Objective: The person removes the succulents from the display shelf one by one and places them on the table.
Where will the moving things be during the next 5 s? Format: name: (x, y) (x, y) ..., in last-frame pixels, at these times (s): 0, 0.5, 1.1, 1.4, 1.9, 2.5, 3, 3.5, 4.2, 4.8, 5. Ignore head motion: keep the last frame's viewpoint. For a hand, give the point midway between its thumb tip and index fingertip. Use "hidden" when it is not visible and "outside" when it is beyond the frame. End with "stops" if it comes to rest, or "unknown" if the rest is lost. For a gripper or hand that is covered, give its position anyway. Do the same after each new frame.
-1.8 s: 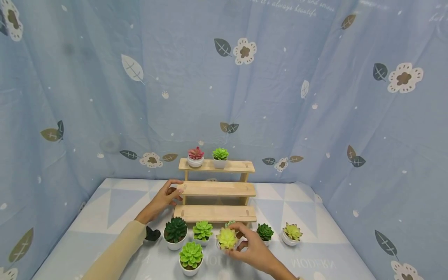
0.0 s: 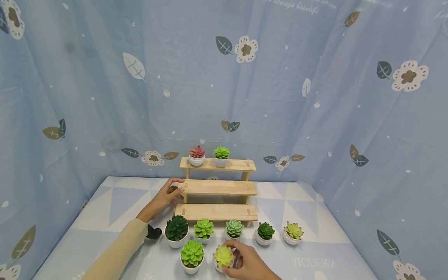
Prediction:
right hand: (220, 258) (222, 256) (233, 239) (235, 225) (231, 209) (224, 189) (222, 174) (223, 163) (223, 155) stops

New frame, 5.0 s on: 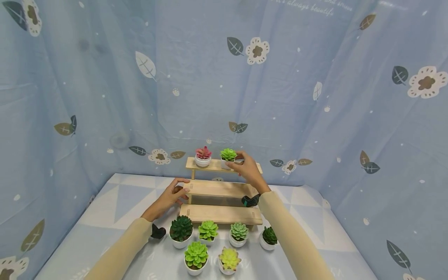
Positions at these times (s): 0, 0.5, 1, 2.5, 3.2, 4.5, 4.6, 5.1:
bright green succulent in square white pot: (228, 158) (229, 159) (232, 161) (240, 176) (245, 185) (257, 207) (258, 208) (260, 218)
right hand: (228, 157) (229, 157) (231, 160) (240, 176) (244, 184) (257, 205) (257, 208) (259, 217)

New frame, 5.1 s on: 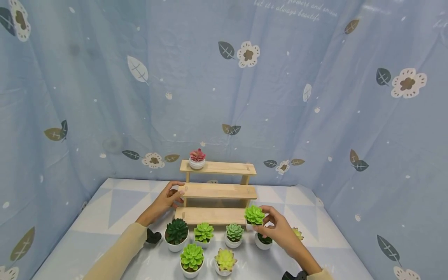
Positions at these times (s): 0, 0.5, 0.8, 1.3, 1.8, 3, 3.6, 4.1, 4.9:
bright green succulent in square white pot: (254, 218) (254, 228) (255, 232) (254, 240) (253, 247) (253, 260) stops
right hand: (253, 217) (254, 226) (254, 231) (253, 238) (252, 246) (252, 259) (254, 257) (263, 236) (241, 192)

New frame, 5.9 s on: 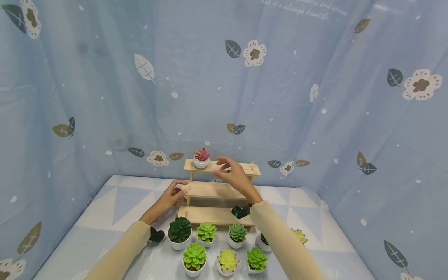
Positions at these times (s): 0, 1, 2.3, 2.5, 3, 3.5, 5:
pink succulent in round white pot: (201, 159) (202, 158) (202, 159) (203, 159) (206, 162) (209, 167) (232, 191)
right hand: (212, 165) (201, 155) (198, 158) (199, 158) (202, 161) (204, 167) (227, 191)

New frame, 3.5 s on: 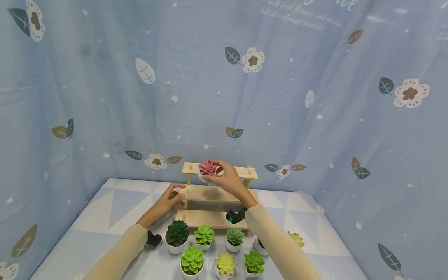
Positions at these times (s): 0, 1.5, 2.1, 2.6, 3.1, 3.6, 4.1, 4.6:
pink succulent in round white pot: (207, 170) (230, 194) (241, 201) (251, 209) (261, 220) (273, 232) (280, 241) (283, 253)
right hand: (203, 170) (226, 193) (236, 200) (247, 209) (256, 219) (268, 231) (275, 238) (280, 250)

